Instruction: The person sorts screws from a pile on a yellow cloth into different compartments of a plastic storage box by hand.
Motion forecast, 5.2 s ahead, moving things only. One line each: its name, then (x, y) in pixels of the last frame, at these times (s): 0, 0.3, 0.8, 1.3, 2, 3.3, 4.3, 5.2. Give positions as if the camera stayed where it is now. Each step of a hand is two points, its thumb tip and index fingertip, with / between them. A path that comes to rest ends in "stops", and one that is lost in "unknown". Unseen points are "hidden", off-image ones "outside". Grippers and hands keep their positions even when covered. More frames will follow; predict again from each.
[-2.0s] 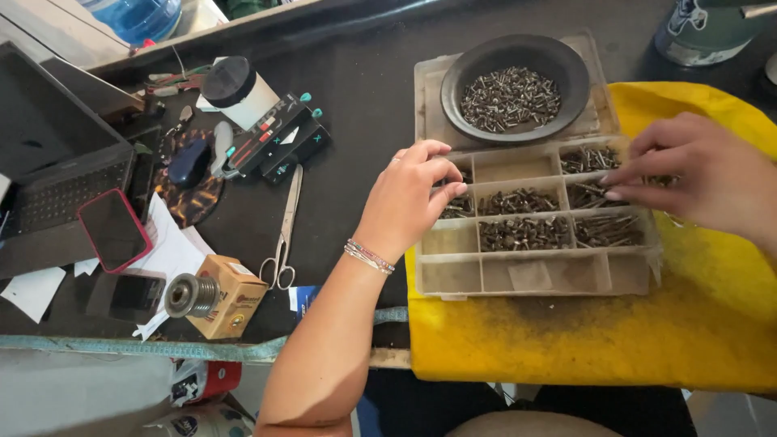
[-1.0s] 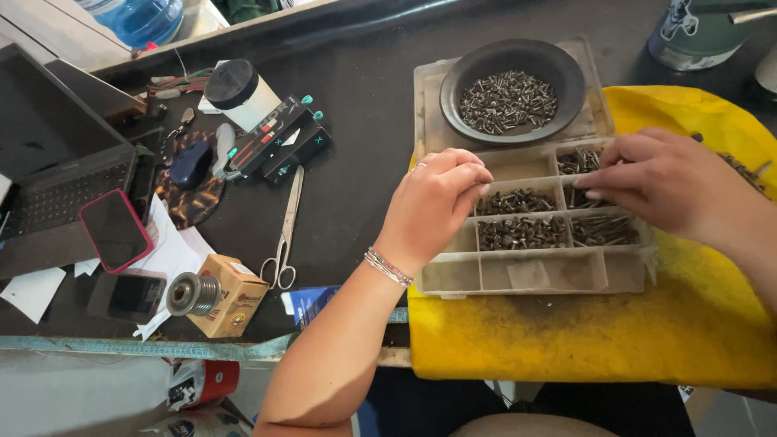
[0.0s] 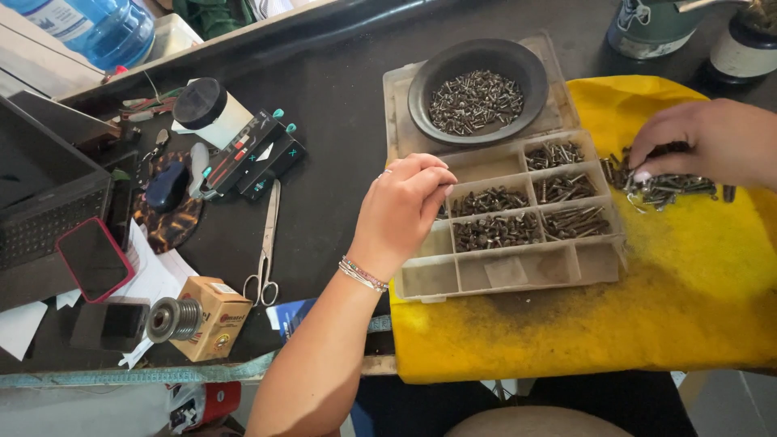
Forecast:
small metal screw: (634, 171) (625, 137) (523, 223) hidden hidden hidden hidden hidden
small metal screw: hidden hidden hidden hidden (610, 158) (545, 216) hidden hidden
left hand: (446, 185)/(450, 184) (461, 186)/(465, 184) (523, 231)/(516, 222) (422, 186)/(423, 191) (430, 186)/(435, 167) (545, 249)/(546, 185) (426, 198)/(421, 180) (423, 183)/(429, 164)
right hand: (644, 173)/(632, 165) (631, 142)/(625, 122) (538, 250)/(530, 209) (621, 149)/(615, 127) (621, 162)/(613, 157) (555, 223)/(549, 209) (619, 152)/(611, 136) (638, 168)/(638, 158)

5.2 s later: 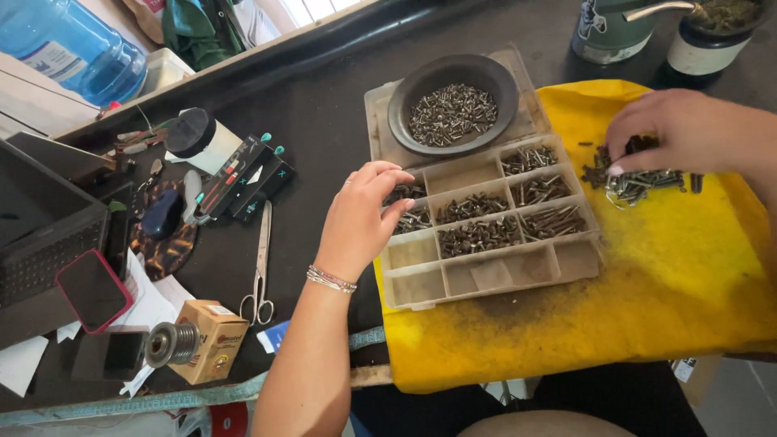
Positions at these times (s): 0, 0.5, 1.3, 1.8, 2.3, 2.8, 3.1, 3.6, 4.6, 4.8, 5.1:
small metal screw: hidden hidden hidden (589, 162) (593, 165) (550, 200) (487, 216) hidden hidden hidden hidden
left hand: (408, 202)/(412, 184) (408, 203)/(411, 187) (408, 200)/(412, 187) (410, 200)/(414, 188) (411, 201)/(415, 189) (504, 236)/(504, 186) (484, 225)/(478, 215) (449, 201)/(453, 183) (414, 205)/(417, 209) (413, 216)/(417, 213) (425, 199)/(425, 197)
right hand: (618, 173)/(617, 164) (614, 191)/(602, 177) (603, 159)/(593, 151) (597, 167)/(591, 158) (606, 173)/(611, 171) (567, 202)/(557, 197) (544, 224)/(528, 208) (555, 213)/(536, 196) (613, 151)/(593, 133) (637, 133)/(627, 122) (636, 147)/(622, 134)

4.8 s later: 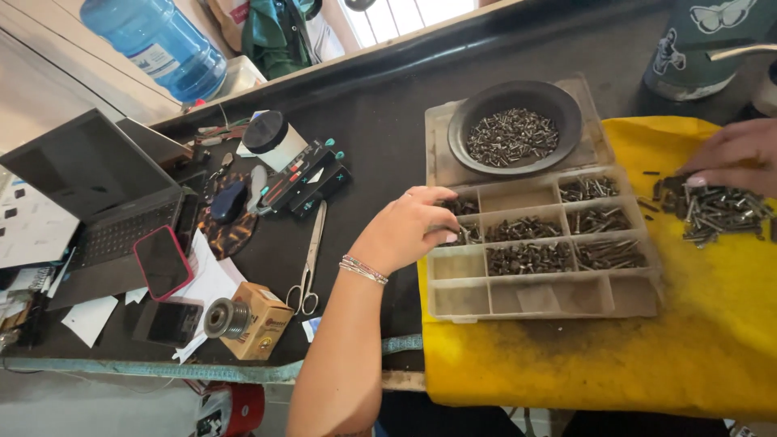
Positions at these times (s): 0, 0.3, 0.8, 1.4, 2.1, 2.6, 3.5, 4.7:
small metal screw: hidden hidden hidden hidden hidden (686, 204) (594, 235) hidden
left hand: (450, 237)/(454, 235) (464, 222)/(464, 220) (463, 222)/(458, 225) (464, 221)/(458, 227) (470, 223)/(467, 226) (470, 223)/(469, 229) (553, 272)/(562, 223) (488, 223)/(493, 203)
right hand: (695, 180)/(684, 168) (693, 194)/(678, 180) (690, 215)/(665, 205) (687, 221)/(677, 219) (691, 198)/(674, 190) (698, 212)/(675, 190) (614, 233)/(604, 230) (611, 226)/(597, 203)

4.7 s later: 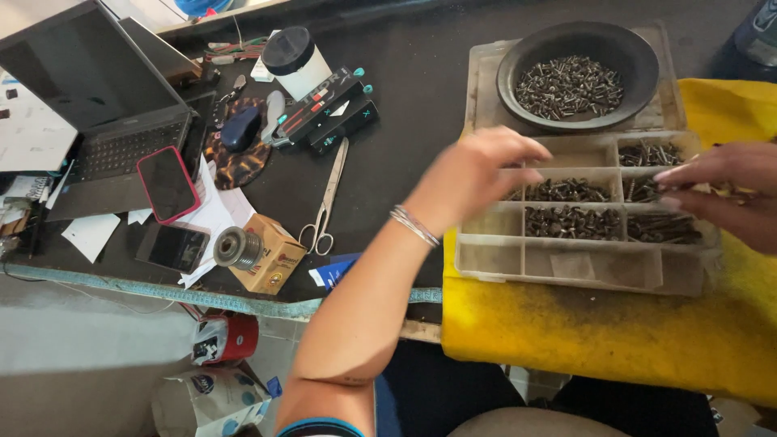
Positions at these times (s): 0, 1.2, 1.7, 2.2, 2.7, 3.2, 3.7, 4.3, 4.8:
small metal screw: hidden hidden hidden hidden (752, 177) (755, 179) (645, 201) (500, 171) hidden
left hand: (538, 181)/(547, 160) (501, 168)/(499, 166) (499, 170)/(496, 169) (499, 170)/(495, 170) (508, 171)/(504, 171) (507, 172)/(506, 175) (584, 229)/(602, 189) (500, 173)/(492, 171) (474, 186)/(501, 160)
right hand: (668, 201)/(658, 175) outside/(773, 178) outside/(770, 176) (767, 178)/(749, 168) (768, 177)/(751, 167) (768, 184)/(756, 175) (654, 213)/(643, 176) (697, 154)/(696, 123) outside/(772, 149)

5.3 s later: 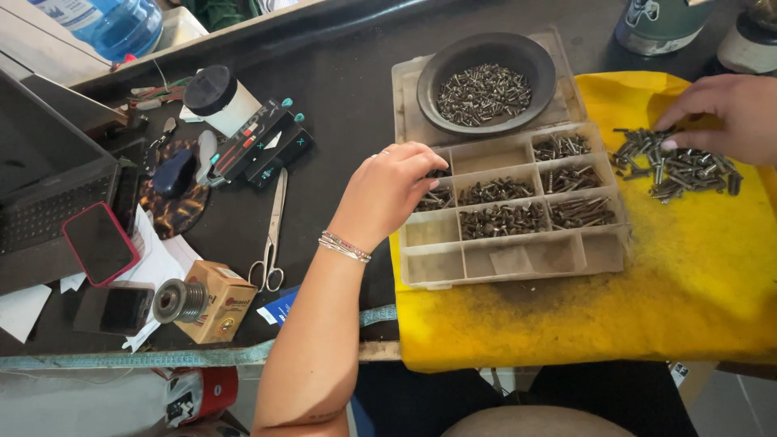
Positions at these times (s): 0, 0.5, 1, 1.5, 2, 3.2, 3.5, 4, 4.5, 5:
small metal screw: (662, 136) (661, 126) (553, 202) (446, 194) hidden hidden hidden hidden hidden hidden
small dark screw: hidden hidden hidden hidden hidden hidden hidden hidden (634, 134) (540, 213)
left hand: (433, 181)/(441, 170) (434, 176)/(448, 168) (536, 228)/(539, 198) (450, 201)/(444, 198) (490, 214)/(499, 193) (451, 211)/(442, 213) (453, 203)/(446, 205) (459, 203)/(453, 204) (465, 203)/(454, 207) (538, 229)/(534, 202)
right hand: (668, 145)/(659, 124) (669, 126)/(661, 119) (573, 217)/(563, 206) (578, 191)/(575, 174) (568, 211)/(564, 178) (625, 157)/(614, 135) (631, 172)/(628, 151) (633, 169)/(635, 148) (643, 137)/(642, 129) (565, 224)/(553, 214)

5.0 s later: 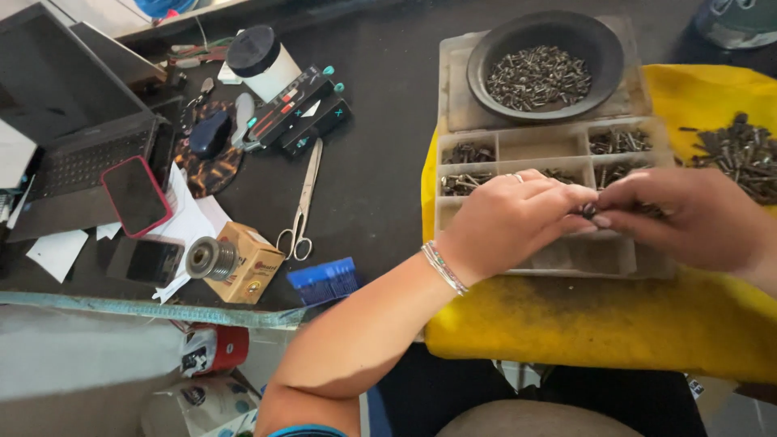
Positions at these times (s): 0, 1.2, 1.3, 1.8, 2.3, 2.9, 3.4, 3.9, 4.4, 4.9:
small dark screw: (589, 211) (477, 210) hidden hidden hidden hidden hidden hidden hidden hidden
small dark screw: hidden hidden hidden hidden hidden (711, 141) (579, 215) (464, 218) stops
left hand: (589, 227)/(589, 199) (484, 219)/(471, 214) (502, 205)/(499, 202) (523, 196)/(518, 204) (514, 194)/(518, 203) (530, 197)/(528, 201) (556, 208)/(563, 211) (470, 202)/(465, 201) (486, 196)/(473, 194) (490, 192)/(479, 192)
right hand: (612, 226)/(600, 214) (640, 175)/(632, 155) (645, 172)/(635, 154) (704, 191)/(689, 164) (706, 177)/(712, 156) (708, 151)/(716, 137) (599, 234)/(584, 223) (675, 157)/(680, 129) (692, 165)/(688, 139) (695, 164)/(700, 144)

